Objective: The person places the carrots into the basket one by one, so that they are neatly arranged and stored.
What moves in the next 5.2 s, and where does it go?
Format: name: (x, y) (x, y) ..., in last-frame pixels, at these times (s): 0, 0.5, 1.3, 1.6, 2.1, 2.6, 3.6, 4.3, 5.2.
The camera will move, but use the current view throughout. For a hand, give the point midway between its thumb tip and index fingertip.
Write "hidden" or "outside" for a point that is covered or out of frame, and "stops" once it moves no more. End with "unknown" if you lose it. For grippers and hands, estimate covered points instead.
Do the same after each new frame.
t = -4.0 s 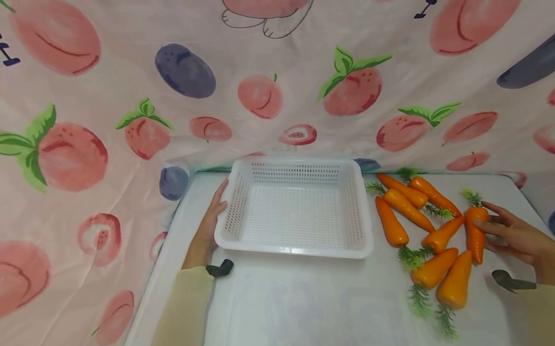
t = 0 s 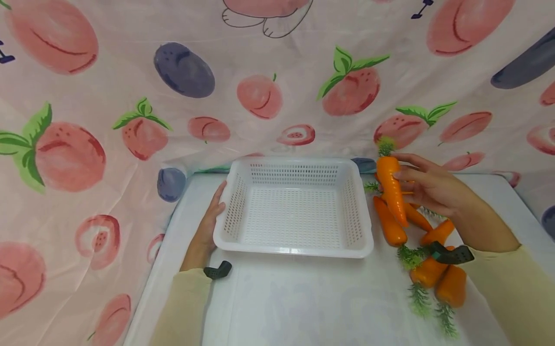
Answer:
orange toy carrot: (391, 187) (372, 186) (335, 186) (322, 186) (306, 185) (301, 184) (292, 189) (279, 208) (279, 208)
right hand: (393, 164) (371, 162) (335, 164) (323, 165) (306, 164) (301, 163) (304, 165) (312, 163) (372, 153)

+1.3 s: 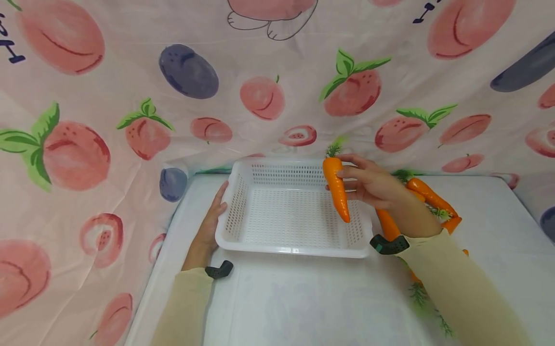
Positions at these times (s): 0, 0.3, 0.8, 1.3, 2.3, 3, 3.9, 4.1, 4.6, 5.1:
orange toy carrot: (336, 186) (323, 187) (308, 185) (303, 185) (294, 190) (281, 208) stops
right hand: (336, 165) (324, 166) (308, 164) (303, 164) (306, 165) (313, 164) (373, 154) (386, 154) (410, 164) (409, 186)

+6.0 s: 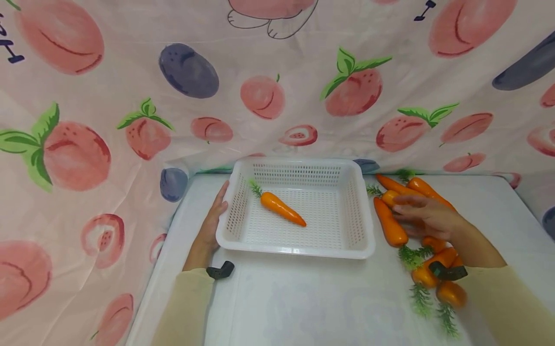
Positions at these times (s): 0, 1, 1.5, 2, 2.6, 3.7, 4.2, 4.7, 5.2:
orange toy carrot: (390, 224) (385, 225) (388, 226) (387, 219) (389, 212) (398, 197) (393, 191) (377, 186) (362, 181)
right hand: (394, 202) (383, 214) (385, 215) (387, 209) (389, 201) (400, 186) (393, 179) (377, 174) (362, 169)

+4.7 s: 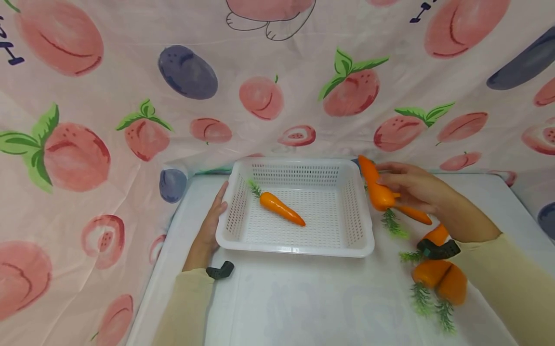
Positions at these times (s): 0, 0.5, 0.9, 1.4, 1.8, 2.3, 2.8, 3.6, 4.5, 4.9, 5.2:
orange toy carrot: (375, 185) (361, 180) (349, 178) (335, 175) (326, 175) (320, 177) (320, 177) (308, 215) stops
right hand: (375, 173) (360, 168) (348, 166) (335, 163) (326, 164) (321, 166) (320, 166) (322, 166) (361, 163) (397, 163) (411, 167)

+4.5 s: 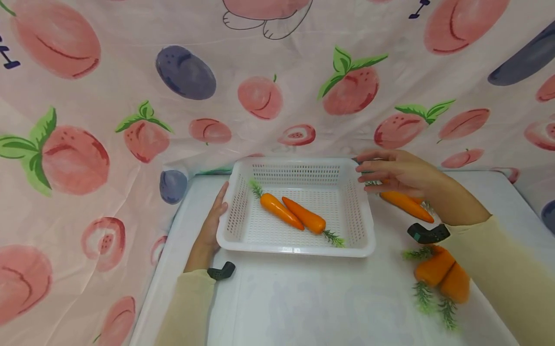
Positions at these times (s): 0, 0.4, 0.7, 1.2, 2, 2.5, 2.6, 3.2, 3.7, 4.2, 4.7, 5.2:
orange toy carrot: (406, 203) (406, 203) (406, 203) (406, 203) (402, 208) (399, 210) (399, 211) (399, 211) (398, 211) (398, 208) (397, 200) (391, 194)
right hand: (362, 162) (398, 161) (412, 165) (416, 181) (404, 199) (397, 205) (398, 206) (398, 208) (398, 208) (399, 203) (397, 195) (392, 190)

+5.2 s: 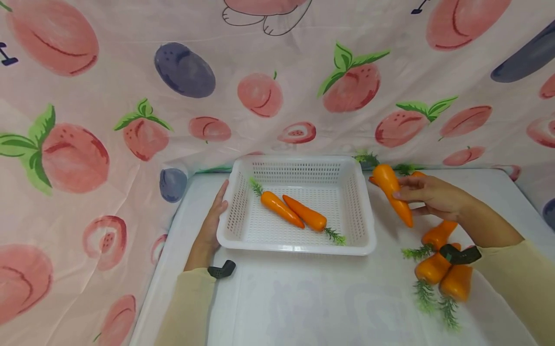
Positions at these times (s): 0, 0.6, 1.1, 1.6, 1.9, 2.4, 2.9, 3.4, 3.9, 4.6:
orange toy carrot: (392, 192) (380, 186) (365, 181) (351, 180) (345, 178) (331, 174) (319, 176) (318, 177) (300, 221) (300, 221)
right hand: (393, 188) (380, 184) (365, 180) (352, 178) (345, 175) (331, 173) (320, 175) (318, 176) (319, 176) (331, 178)

